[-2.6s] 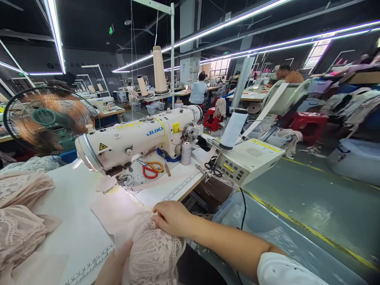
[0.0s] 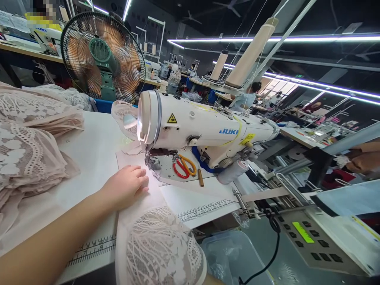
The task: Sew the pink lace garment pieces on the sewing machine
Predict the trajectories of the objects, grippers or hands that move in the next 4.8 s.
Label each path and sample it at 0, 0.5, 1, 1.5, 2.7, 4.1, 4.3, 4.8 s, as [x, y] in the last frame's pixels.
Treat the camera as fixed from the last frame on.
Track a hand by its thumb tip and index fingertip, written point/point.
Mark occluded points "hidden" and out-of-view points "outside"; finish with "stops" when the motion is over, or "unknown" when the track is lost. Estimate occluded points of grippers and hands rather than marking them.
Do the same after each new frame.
pink lace bra piece: [156, 241] [147, 231] [141, 216] [139, 210] [126, 223] [126, 226] [127, 229] [122, 217]
left hand: [147, 187]/[142, 188] [154, 197]/[149, 200] [153, 189]/[149, 188] [150, 188]/[148, 178] [146, 188]/[146, 193] [151, 194]/[148, 178] [148, 197]/[152, 186] [137, 194]/[151, 191]
right hand: outside/[145, 276] [141, 267]/[131, 253] [142, 248]/[115, 224] [136, 226]/[121, 211] [162, 202]/[155, 193] [163, 220]/[160, 205] [165, 223]/[159, 205] [155, 223]/[151, 201]

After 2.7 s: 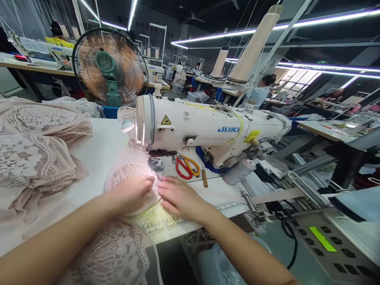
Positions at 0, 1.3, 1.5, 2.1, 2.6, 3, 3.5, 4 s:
pink lace bra piece: [129, 222] [130, 225] [130, 227] [126, 216] [122, 215] [119, 207] [121, 197] [122, 190]
left hand: [148, 188]/[149, 193] [154, 195]/[151, 179] [150, 197]/[155, 186] [140, 194]/[154, 191] [144, 194]/[152, 192] [137, 189]/[147, 185] [135, 179]/[148, 176] [134, 169]/[147, 167]
right hand: [163, 202]/[157, 194] [165, 220]/[162, 206] [166, 223]/[161, 205] [156, 223]/[153, 202] [153, 215]/[150, 195] [149, 201]/[147, 184] [147, 198]/[147, 181] [150, 198]/[148, 180]

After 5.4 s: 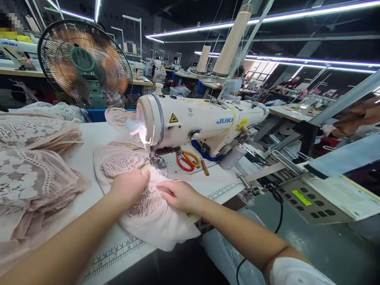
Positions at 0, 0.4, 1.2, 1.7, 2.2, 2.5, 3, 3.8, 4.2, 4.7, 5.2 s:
pink lace bra piece: [141, 194] [144, 194] [146, 194] [147, 194] [147, 193] [149, 192] [148, 191] [146, 188] [144, 183] [142, 174] [140, 165]
left hand: [135, 185]/[143, 179] [140, 177]/[143, 176] [141, 177]/[150, 175] [142, 178]/[152, 174] [144, 176]/[152, 170] [144, 176]/[152, 169] [140, 173]/[148, 173] [137, 195]/[137, 164] [135, 189]/[133, 159] [132, 176]/[125, 150] [128, 162]/[121, 146]
right hand: [164, 194]/[156, 188] [166, 190]/[158, 187] [169, 189]/[164, 188] [167, 190]/[161, 187] [168, 186]/[162, 184] [167, 185]/[161, 182] [169, 186]/[165, 185] [168, 186]/[164, 183] [172, 186]/[162, 181] [173, 187]/[161, 178] [173, 186]/[164, 180]

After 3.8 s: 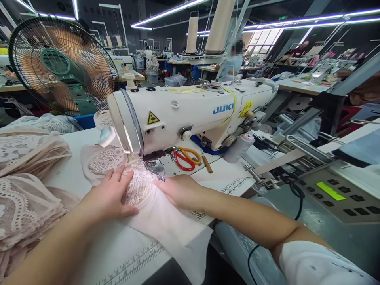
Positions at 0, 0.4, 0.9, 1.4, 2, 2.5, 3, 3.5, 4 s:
pink lace bra piece: [141, 198] [139, 192] [136, 183] [132, 173] [126, 173] [122, 167] [116, 163] stops
left hand: [133, 207]/[131, 171] [130, 201]/[126, 167] [125, 186]/[116, 158] [119, 172]/[110, 154] [164, 229]/[166, 206] [146, 211]/[156, 196] [135, 194]/[143, 186] [150, 208]/[153, 196] [148, 196]/[151, 183]
right hand: [165, 193]/[161, 190] [170, 193]/[159, 187] [171, 194]/[157, 184] [171, 193]/[161, 187] [191, 214]/[177, 212] [176, 204]/[168, 203] [166, 196]/[161, 192] [167, 196]/[156, 187] [165, 195]/[152, 177]

